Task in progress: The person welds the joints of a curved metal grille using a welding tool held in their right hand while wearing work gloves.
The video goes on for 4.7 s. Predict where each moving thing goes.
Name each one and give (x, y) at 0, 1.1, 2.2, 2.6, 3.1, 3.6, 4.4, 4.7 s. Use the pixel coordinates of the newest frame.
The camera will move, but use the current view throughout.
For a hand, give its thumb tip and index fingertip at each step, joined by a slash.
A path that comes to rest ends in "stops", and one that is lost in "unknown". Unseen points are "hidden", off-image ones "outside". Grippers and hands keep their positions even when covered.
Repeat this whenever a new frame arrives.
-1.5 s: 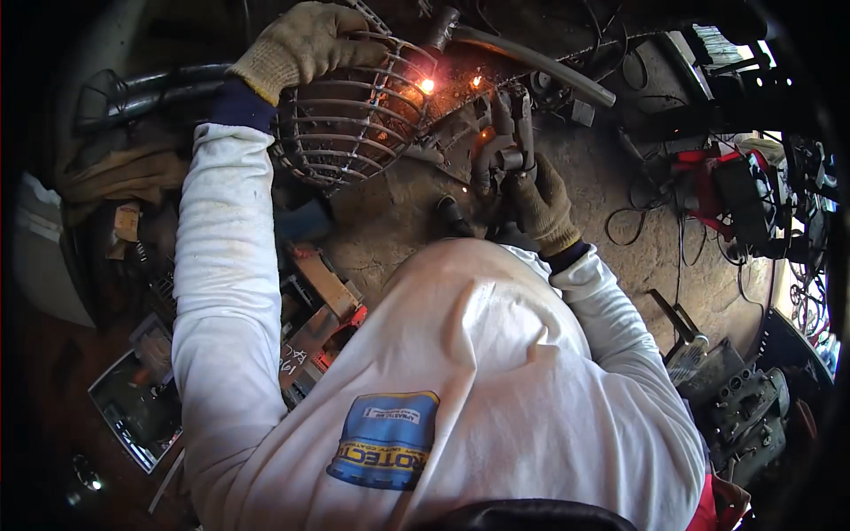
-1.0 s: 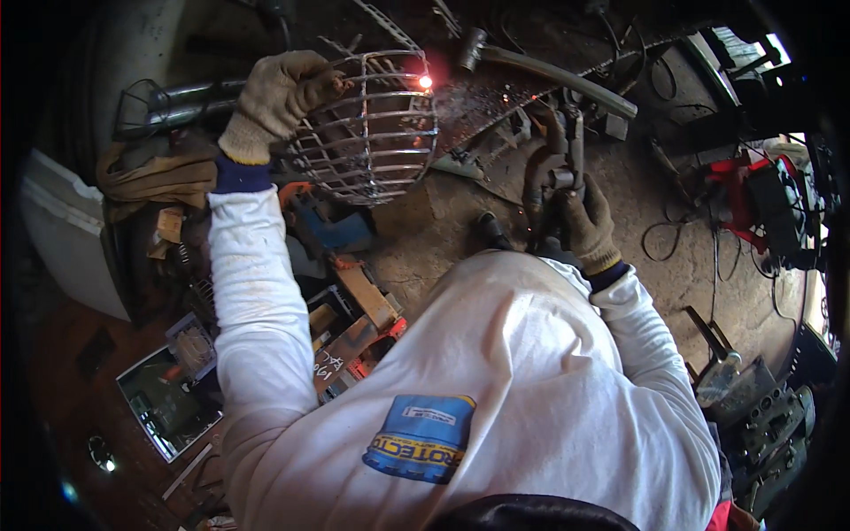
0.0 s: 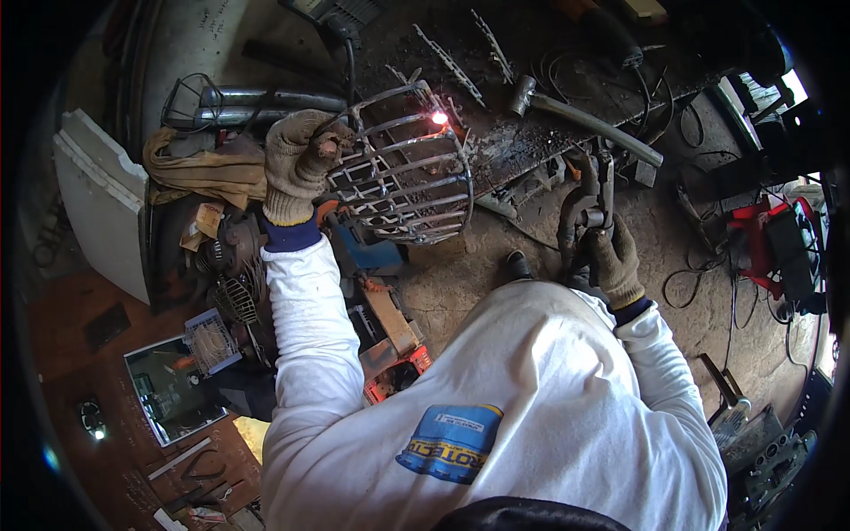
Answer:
curved metal wire grille: (402, 166) (431, 142) (438, 144) (427, 140) (416, 152) (413, 160) (417, 168) (408, 164)
welding electrode holder: (587, 206) (573, 201) (530, 183) (566, 186) (594, 189) (596, 193) (600, 199) (600, 199)
left hand: (332, 151)/(334, 126) (400, 139)/(371, 119) (414, 149)/(375, 121) (395, 146)/(359, 126) (346, 154)/(342, 136) (322, 154)/(317, 145) (356, 160)/(336, 151) (365, 177)/(328, 168)
right hand: (595, 231)/(589, 216) (592, 232)/(569, 201) (548, 215)/(538, 187) (578, 221)/(564, 190) (601, 214)/(591, 191) (603, 215)/(593, 197) (605, 220)/(596, 203) (607, 221)/(598, 204)

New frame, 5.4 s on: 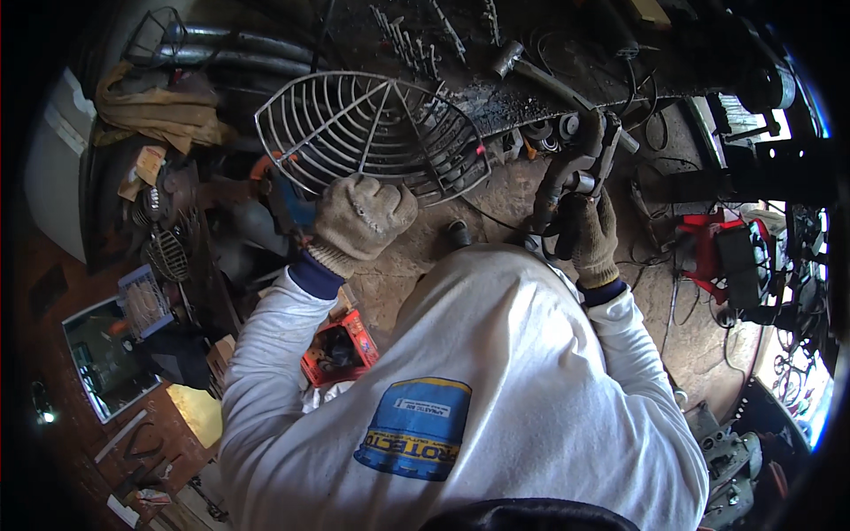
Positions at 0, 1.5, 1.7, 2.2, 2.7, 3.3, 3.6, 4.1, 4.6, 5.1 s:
curved metal wire grille: (372, 137) (382, 134) (360, 138) (359, 134) (404, 120) (441, 105) (443, 105) (398, 116) (372, 121) (381, 127)
welding electrode holder: (579, 173) (587, 163) (585, 176) (569, 195) (567, 190) (574, 180) (576, 178) (573, 179) (567, 179) (553, 182)
left hand: (397, 203)/(399, 194) (316, 149)/(311, 131) (296, 142)/(292, 121) (310, 148)/(292, 123) (361, 136)/(350, 96) (385, 127)/(390, 76) (382, 123)/(383, 76) (349, 132)/(340, 93) (307, 144)/(291, 112) (341, 139)/(337, 87)
right hand: (583, 195)/(571, 181) (594, 187)/(581, 177) (593, 198)/(581, 187) (575, 214)/(565, 202) (572, 209)/(562, 195) (582, 199)/(568, 189) (583, 196)/(569, 188) (582, 197)/(567, 189) (573, 199)/(560, 187) (561, 203)/(550, 192)

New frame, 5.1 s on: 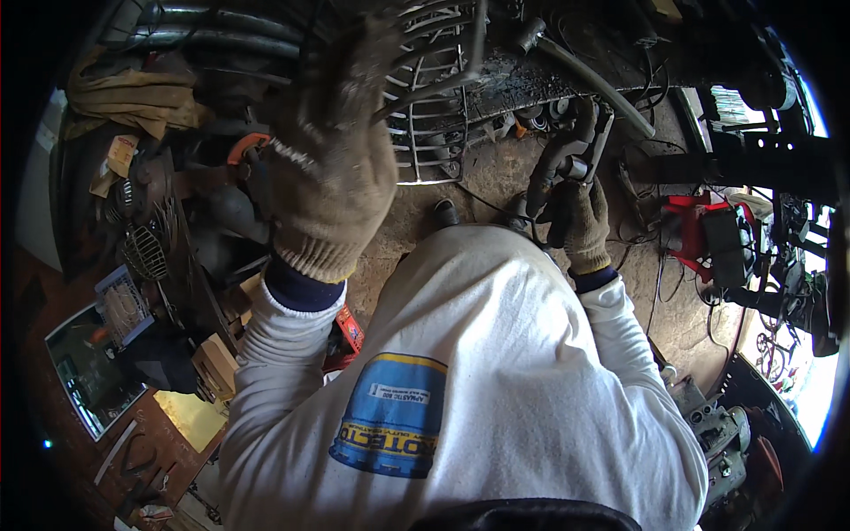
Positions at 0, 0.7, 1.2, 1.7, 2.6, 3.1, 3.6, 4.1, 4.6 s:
curved metal wire grille: (425, 90) (456, 83) (488, 83) (478, 87) (367, 50) (394, 46) (387, 37) (422, 49) (416, 48)
welding electrode holder: (568, 162) (581, 156) (591, 136) (599, 132) (599, 178) (597, 191) (603, 161) (610, 161) (615, 172)
left hand: (370, 102)/(379, 37) (436, 92)/outside (498, 97)/outside (478, 85)/(470, 15) (249, 45)/(288, 44) (280, 16)/(294, 39) (259, 22)/(270, 29) (343, 41)/(312, 48) (358, 31)/(311, 49)
right hand: (578, 184)/(563, 172) (591, 177)/(576, 166) (600, 156)/(583, 145) (614, 153)/(590, 140) (622, 198)/(584, 169) (613, 212)/(592, 185) (617, 184)/(598, 163) (628, 183)/(607, 164) (630, 191)/(611, 170)

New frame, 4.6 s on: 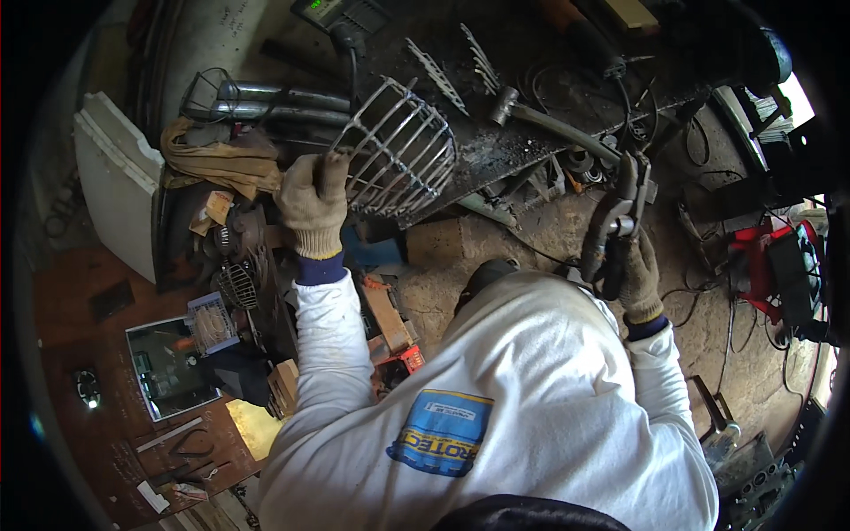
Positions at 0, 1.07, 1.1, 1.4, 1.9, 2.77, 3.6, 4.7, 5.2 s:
curved metal wire grille: (396, 150) (373, 139) (372, 139) (376, 141) (387, 151) (410, 149) (414, 146) (390, 183) (411, 178)
welding electrode holder: (616, 219) (587, 222) (588, 222) (585, 224) (582, 237) (551, 234) (557, 222) (589, 234) (590, 224)
left hand: (346, 151)/(329, 160) (276, 152)/(296, 147) (277, 153)/(296, 149) (296, 148)/(308, 152) (319, 156)/(324, 156) (366, 142)/(349, 133) (384, 160)/(362, 141) (413, 235)/(417, 209) (433, 245)/(443, 217)
right hand: (631, 237)/(616, 218) (596, 242)/(590, 222) (594, 242)/(589, 222) (577, 255)/(587, 227) (569, 267)/(580, 244) (539, 263)/(560, 235) (542, 254)/(559, 232) (573, 257)/(586, 241) (575, 248)/(588, 230)

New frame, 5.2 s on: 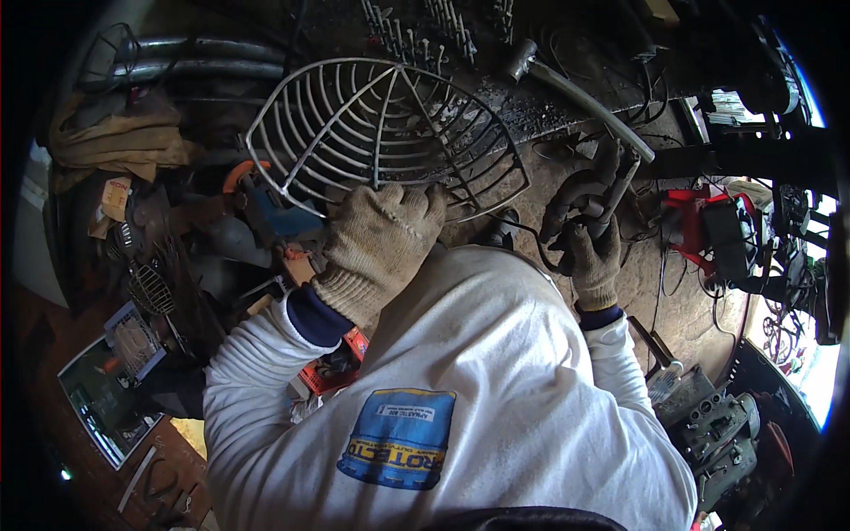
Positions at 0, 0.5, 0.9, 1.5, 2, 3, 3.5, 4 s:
curved metal wire grille: (388, 139) (386, 138) (398, 133) (418, 126) (410, 123) (377, 87) (346, 84) (341, 80)
welding electrode holder: (588, 199) (590, 205) (594, 205) (596, 212) (591, 206) (559, 205) stops
left hand: (422, 229)/(433, 192) (419, 226)/(428, 194) (426, 218)/(423, 206) (446, 219)/(441, 199) (427, 206)/(420, 192) (266, 73)/(276, 65) (235, 67)/(241, 53) (232, 72)/(227, 56)
right hand: (575, 225)/(583, 205) (578, 229)/(586, 208) (576, 231)/(585, 211) (581, 236)/(588, 216) (577, 230)/(584, 209) (552, 238)/(558, 210) stops

